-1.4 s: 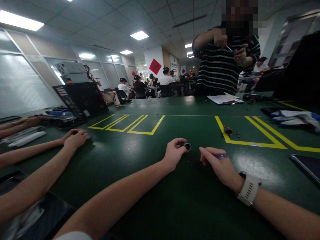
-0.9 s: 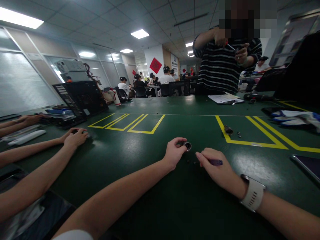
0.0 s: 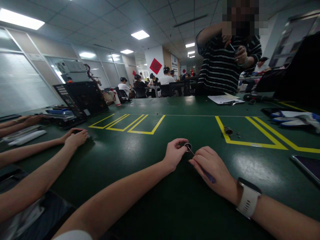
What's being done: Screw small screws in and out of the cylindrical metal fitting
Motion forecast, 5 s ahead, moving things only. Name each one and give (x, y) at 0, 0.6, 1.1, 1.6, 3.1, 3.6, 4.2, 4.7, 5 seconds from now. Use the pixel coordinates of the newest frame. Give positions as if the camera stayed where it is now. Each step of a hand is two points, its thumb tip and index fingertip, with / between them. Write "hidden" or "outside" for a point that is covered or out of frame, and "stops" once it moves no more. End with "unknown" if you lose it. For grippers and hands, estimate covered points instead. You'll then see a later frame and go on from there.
purple-handled screwdriver: (203, 169) (202, 167) (202, 167) (202, 168) (216, 154) (211, 152) (207, 160) stops
right hand: (192, 162)/(192, 166) (192, 161)/(192, 166) (192, 161)/(192, 166) (192, 161)/(193, 165) (199, 147)/(202, 161) (197, 149)/(201, 162) (196, 154)/(196, 162) (195, 157)/(195, 162) (195, 158)/(194, 162)

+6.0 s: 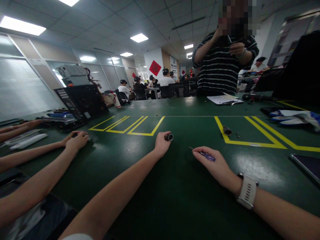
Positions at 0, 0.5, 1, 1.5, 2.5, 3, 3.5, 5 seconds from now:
cylindrical metal fitting: (170, 137) (183, 145) (183, 149) stops
left hand: (171, 142)/(170, 133) (187, 151)/(185, 141) (188, 153)/(185, 150) (189, 154)/(186, 152) (187, 151)/(185, 150) (187, 151)/(184, 149) stops
right hand: (194, 153)/(192, 153) (200, 153)/(195, 154) (197, 155)/(194, 159) (201, 148)/(197, 154) (201, 146)/(197, 151) (205, 146)/(202, 152) (207, 147)/(206, 154) (198, 154)/(196, 160)

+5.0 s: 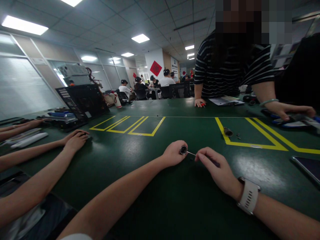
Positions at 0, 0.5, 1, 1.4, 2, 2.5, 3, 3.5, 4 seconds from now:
right hand: (200, 155)/(197, 161) (195, 159)/(194, 164) (201, 149)/(198, 154) (197, 157)/(194, 161) (203, 148)/(199, 156) (199, 155)/(196, 160) (203, 148)/(199, 156) stops

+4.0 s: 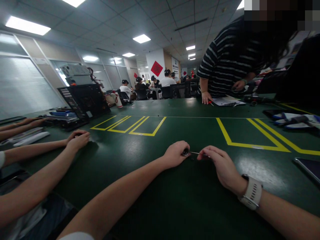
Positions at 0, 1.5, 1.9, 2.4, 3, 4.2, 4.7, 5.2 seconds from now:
cylindrical metal fitting: (186, 152) (184, 150) (184, 150) (184, 149) (180, 143) (187, 150) (186, 148) (188, 152)
left hand: (190, 155)/(188, 153) (190, 154)/(187, 151) (190, 154)/(187, 151) (189, 154)/(187, 150) (183, 147)/(182, 142) (188, 153)/(191, 150) (190, 153)/(191, 148) (187, 153)/(191, 151)
right hand: (204, 149)/(200, 156) (205, 147)/(201, 153) (207, 146)/(204, 153) (210, 147)/(208, 155) (195, 157)/(192, 152) (199, 152)/(195, 157) (205, 147)/(199, 151) (201, 151)/(199, 155)

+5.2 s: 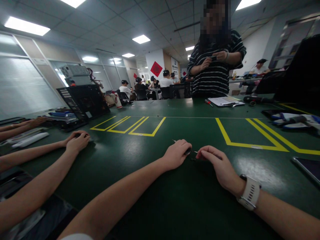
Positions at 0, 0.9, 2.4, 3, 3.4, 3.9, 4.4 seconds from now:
right hand: (200, 151)/(198, 155) (205, 148)/(201, 152) (206, 148)/(202, 153) (206, 149)/(202, 153) (207, 149)/(205, 155) (210, 148)/(209, 155) (209, 147)/(207, 153)

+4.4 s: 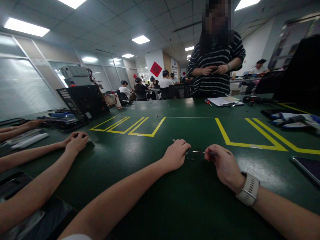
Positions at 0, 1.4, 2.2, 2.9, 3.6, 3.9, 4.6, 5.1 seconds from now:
cylindrical metal fitting: (186, 153) (175, 142) (186, 144) (196, 133) (195, 132) (192, 135) (188, 140) (189, 140)
purple-handled screwdriver: (209, 153) (189, 170) (193, 145) (201, 134) (204, 132) (202, 139) (216, 170) (232, 159)
left hand: (185, 152)/(190, 151) (178, 139)/(178, 140) (185, 147)/(188, 144) (196, 136)/(199, 129) (196, 137)/(198, 127) (192, 138)/(194, 130) (188, 142)/(192, 137) (188, 143)/(193, 136)
right hand: (208, 147)/(207, 153) (183, 181)/(182, 172) (187, 151)/(188, 142) (197, 137)/(195, 134) (202, 133)/(199, 132) (201, 142)/(197, 140) (213, 178)/(207, 171) (228, 152)/(221, 161)

